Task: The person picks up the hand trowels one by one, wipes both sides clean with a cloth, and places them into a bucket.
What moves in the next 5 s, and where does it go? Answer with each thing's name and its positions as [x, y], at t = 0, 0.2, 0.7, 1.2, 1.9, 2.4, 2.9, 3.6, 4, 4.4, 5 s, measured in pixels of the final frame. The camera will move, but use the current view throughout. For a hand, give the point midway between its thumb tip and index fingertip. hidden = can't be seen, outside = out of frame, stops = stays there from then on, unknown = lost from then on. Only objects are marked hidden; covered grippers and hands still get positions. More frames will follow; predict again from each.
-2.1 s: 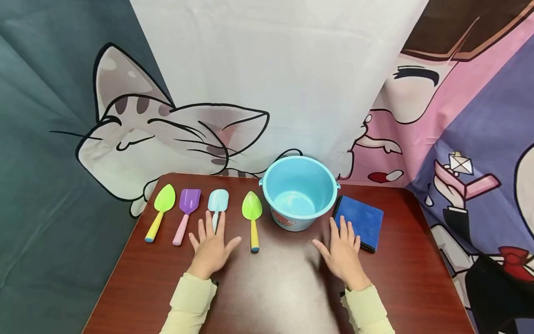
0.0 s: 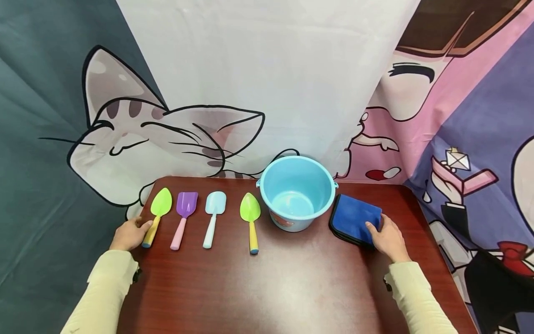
green trowel with yellow handle: [158, 217] [158, 217] [158, 217] [158, 217] [158, 217] [158, 216] [157, 213] [156, 207] [164, 207] [177, 213] [203, 223]
folded blue cloth: [356, 220] [356, 220] [356, 220] [356, 220] [356, 220] [356, 220] [358, 218] [374, 215] [379, 220] [373, 230] [355, 237]
left hand: [142, 221] [140, 221] [142, 224] [148, 227] [148, 228] [149, 227] [150, 224] [150, 219] [158, 217] [170, 225] [194, 236]
right hand: [377, 220] [380, 220] [384, 223] [384, 224] [378, 228] [373, 226] [372, 219] [388, 217] [396, 221] [386, 232] [368, 240]

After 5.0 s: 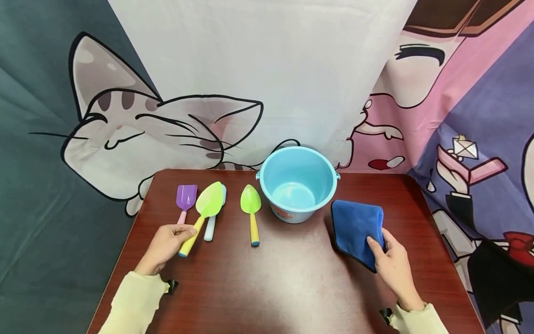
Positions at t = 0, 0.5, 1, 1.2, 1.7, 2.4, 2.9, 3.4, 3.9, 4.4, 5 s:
green trowel with yellow handle: [202, 218] [227, 235] [243, 243] [250, 248] [264, 258] [269, 264] [272, 269] [274, 267] [272, 265] [269, 265] [267, 261]
folded blue cloth: [358, 231] [345, 236] [326, 242] [320, 244] [305, 245] [283, 251] [282, 259] [291, 252] [302, 247] [308, 242] [329, 240]
left hand: [194, 231] [216, 247] [232, 256] [240, 260] [254, 270] [263, 276] [264, 283] [266, 280] [263, 281] [258, 282] [257, 277]
right hand: [371, 233] [357, 239] [336, 241] [331, 245] [314, 252] [278, 269] [272, 279] [285, 271] [302, 260] [321, 250] [345, 246]

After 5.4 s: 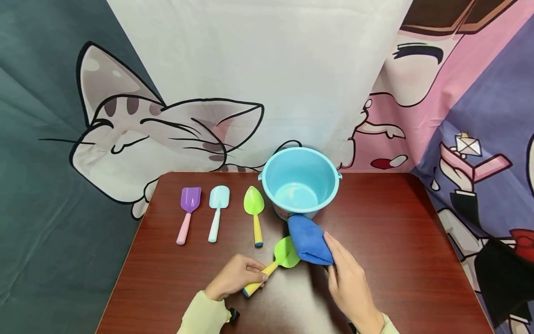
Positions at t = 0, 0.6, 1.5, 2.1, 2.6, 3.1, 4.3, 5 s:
folded blue cloth: [310, 241] [293, 254] [293, 260] [308, 246] [316, 241] [329, 239] [323, 238] [308, 240]
right hand: [328, 249] [301, 262] [289, 276] [306, 259] [328, 244] [342, 242] [337, 243] [322, 245]

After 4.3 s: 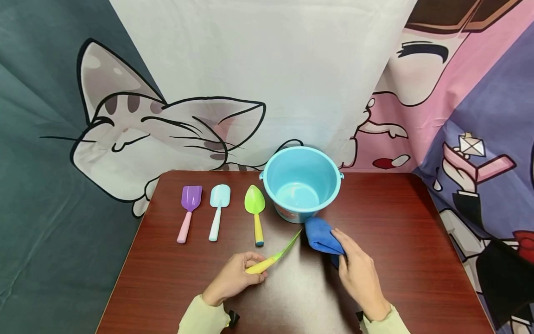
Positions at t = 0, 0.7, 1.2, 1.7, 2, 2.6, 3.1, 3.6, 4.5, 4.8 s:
folded blue cloth: [325, 238] [310, 240] [293, 250] [291, 256] [290, 259] [304, 248] [322, 241] [312, 240] [291, 258] [292, 255]
right hand: [338, 243] [324, 246] [305, 254] [292, 273] [288, 275] [306, 262] [333, 245] [323, 245] [289, 274] [293, 270]

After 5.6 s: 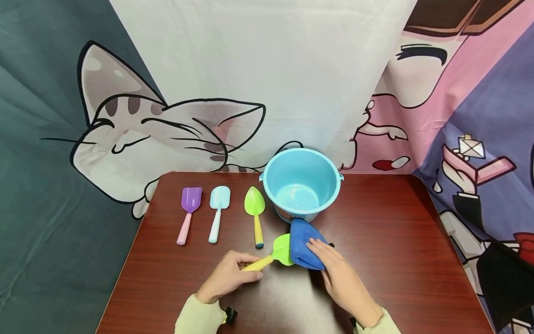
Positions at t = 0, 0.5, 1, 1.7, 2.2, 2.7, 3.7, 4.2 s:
green trowel with yellow handle: [273, 257] [253, 251] [232, 225] [258, 194] [274, 189] [282, 193] [285, 198] [286, 200]
folded blue cloth: [310, 246] [327, 250] [363, 238] [370, 225] [368, 216] stops
left hand: [263, 271] [242, 261] [220, 234] [249, 197] [267, 189] [276, 189] [284, 190] [281, 195]
right hand: [316, 257] [337, 253] [371, 235] [381, 219] [379, 209] [380, 207] [379, 209] [381, 211]

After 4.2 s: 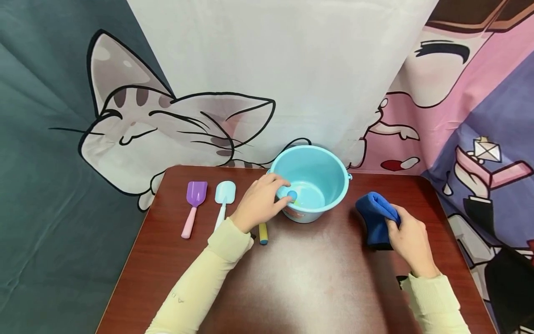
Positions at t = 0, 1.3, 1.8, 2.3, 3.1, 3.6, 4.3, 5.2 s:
green trowel with yellow handle: [293, 198] [320, 191] stops
folded blue cloth: [378, 217] [385, 225] [389, 228] [389, 228] [388, 233] [380, 240] [352, 245] [304, 254]
purple shovel with pink handle: [194, 208] [194, 208] [195, 207] [195, 207] [195, 208] [208, 213] [245, 241] [275, 274]
left hand: [289, 193] [183, 212] [190, 217] [192, 219] [192, 216] [202, 224] [236, 253] [278, 276]
right hand: [391, 212] [400, 221] [403, 223] [403, 224] [403, 228] [394, 235] [359, 238] [307, 264]

